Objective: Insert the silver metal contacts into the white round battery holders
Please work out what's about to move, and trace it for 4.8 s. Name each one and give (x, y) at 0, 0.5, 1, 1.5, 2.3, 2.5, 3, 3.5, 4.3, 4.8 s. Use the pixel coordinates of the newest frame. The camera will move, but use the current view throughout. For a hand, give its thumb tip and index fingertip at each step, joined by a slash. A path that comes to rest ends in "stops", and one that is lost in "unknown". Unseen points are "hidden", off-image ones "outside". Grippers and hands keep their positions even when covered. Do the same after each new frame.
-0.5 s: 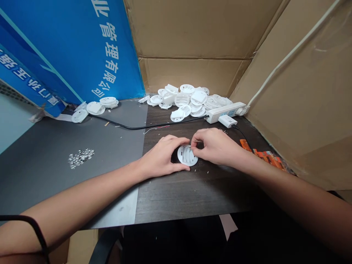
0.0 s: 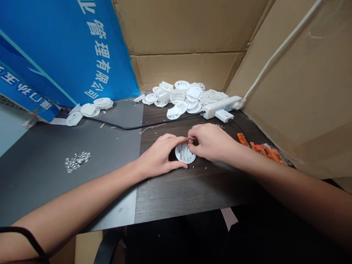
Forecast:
white round battery holder: (185, 153) (187, 151) (186, 148) (187, 152) (184, 148) (179, 145) (182, 148) (185, 155) (183, 152) (183, 152)
thin metal pressing tool: hidden hidden (204, 129) (204, 129) (193, 128) (184, 138) (180, 137) (182, 140) stops
left hand: (189, 170)/(188, 142) (190, 168)/(186, 139) (190, 170)/(183, 129) (192, 166)/(193, 150) (190, 163)/(190, 148) (186, 160)/(185, 149) (186, 164)/(185, 151) (186, 171)/(186, 157) (186, 169)/(187, 151) (187, 168)/(187, 153)
right hand: (193, 145)/(192, 147) (193, 141)/(190, 142) (185, 141)/(187, 142) (182, 145)/(187, 145) (186, 138)/(188, 129) (193, 138)/(181, 139) (195, 140)/(178, 138) (190, 140)/(180, 141) (193, 142)/(180, 142) (193, 144)/(180, 147)

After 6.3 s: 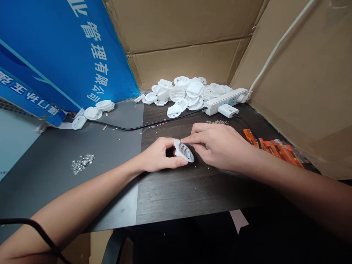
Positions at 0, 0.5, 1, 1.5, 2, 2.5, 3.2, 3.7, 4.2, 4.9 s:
white round battery holder: (184, 151) (183, 150) (184, 151) (184, 153) (181, 149) (182, 150) (182, 150) (182, 149) (183, 148) (180, 142)
left hand: (189, 164)/(181, 158) (188, 163)/(180, 158) (188, 163)/(181, 158) (189, 166)/(182, 160) (186, 164)/(185, 156) (187, 164)/(183, 157) (187, 164)/(182, 158) (188, 163)/(184, 157) (189, 161)/(184, 153) (174, 147)/(173, 135)
right hand: (195, 143)/(180, 148) (196, 143)/(180, 147) (196, 143)/(181, 149) (193, 146)/(190, 153) (196, 138)/(185, 141) (200, 143)/(183, 146) (200, 145)/(183, 150) (202, 145)/(184, 149) (201, 143)/(186, 148) (190, 142)/(183, 138)

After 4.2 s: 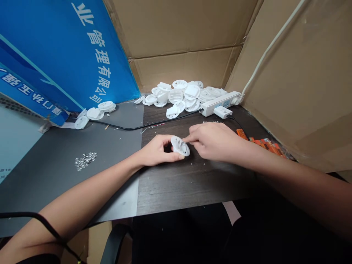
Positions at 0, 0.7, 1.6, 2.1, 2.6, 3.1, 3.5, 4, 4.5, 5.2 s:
white round battery holder: (180, 146) (179, 140) (151, 120) (114, 114) stops
white round battery holder: (173, 112) (173, 112) (173, 112) (169, 113) (173, 129) (181, 139) (183, 147) (184, 138) (181, 145) (181, 145)
small silver metal contact: hidden hidden hidden hidden hidden (77, 155) (176, 138) (167, 136) (176, 133) (179, 133)
left hand: (185, 157)/(182, 151) (173, 145)/(172, 134) (142, 117)/(141, 117) (94, 123)/(94, 122) (85, 161)/(88, 161) (79, 156)/(81, 158) (174, 142)/(171, 143) (166, 131)/(162, 137) (176, 134)/(178, 138) (179, 135)/(178, 134)
right hand: (197, 141)/(184, 146) (187, 141)/(180, 136) (178, 126)/(175, 115) (168, 115)/(171, 108) (173, 129)/(170, 124) (180, 137)/(183, 137) (183, 158)/(180, 136) (183, 150)/(188, 129) (179, 134)/(179, 133) (182, 139)/(180, 130)

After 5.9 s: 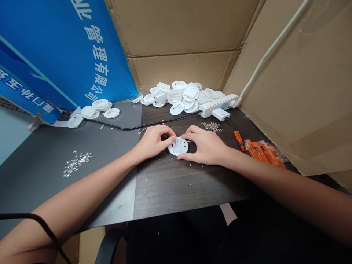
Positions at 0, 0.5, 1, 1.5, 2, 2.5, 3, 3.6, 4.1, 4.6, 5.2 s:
white round battery holder: (178, 147) (173, 139) (173, 140) (173, 136) (170, 130) (168, 130) (170, 131) (173, 138) (174, 139) (175, 139) (176, 142)
small silver metal contact: (175, 139) (169, 134) hidden hidden hidden hidden hidden hidden hidden hidden hidden
small silver metal contact: hidden hidden hidden hidden hidden hidden (199, 124) (176, 128) (174, 132) (176, 133) hidden
left hand: (174, 138)/(175, 140) (167, 135)/(170, 135) (172, 150)/(171, 137) (175, 153)/(172, 132) (174, 143)/(172, 128) (174, 141)/(171, 127) (174, 143)/(172, 128) (176, 150)/(176, 136) (176, 150)/(176, 138) (176, 152)/(178, 139) (178, 153)/(178, 142)
right hand: (177, 157)/(178, 140) (172, 148)/(174, 132) (172, 149)/(173, 133) (174, 147)/(173, 132) (209, 122)/(206, 124) (208, 124)/(207, 126) (202, 125)/(201, 126) (177, 132)/(174, 129) (177, 133)/(172, 133) (174, 135)/(175, 133) (173, 138)/(177, 136)

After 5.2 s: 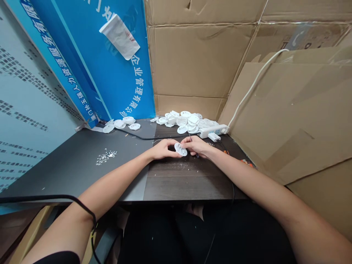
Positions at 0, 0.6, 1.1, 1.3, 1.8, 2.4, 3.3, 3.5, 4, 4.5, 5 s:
left hand: (182, 157)/(182, 151) (181, 157)/(182, 151) (180, 163)/(179, 158) (179, 161)/(179, 157) (178, 154)/(181, 154) (178, 155)/(180, 156) (178, 158)/(178, 159) (178, 158)/(179, 159) (182, 157)/(183, 153) stops
right hand: (179, 147)/(182, 147) (181, 144)/(181, 143) (177, 147)/(181, 148) (177, 147)/(180, 147) (185, 149)/(177, 149) (186, 149)/(178, 152) (184, 152)/(181, 153) (183, 153)/(180, 154) (188, 149)/(180, 149) stops

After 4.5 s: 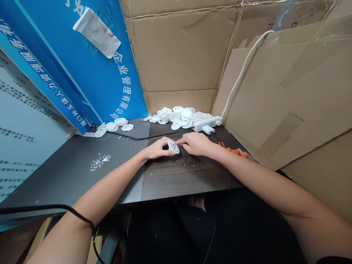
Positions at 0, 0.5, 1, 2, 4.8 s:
white round battery holder: (174, 147) (174, 148) (174, 148) (174, 149) (135, 127)
right hand: (184, 144)/(174, 144) (184, 145)/(174, 145) (183, 144)/(174, 145) (184, 147)/(177, 146) (162, 122)/(162, 121)

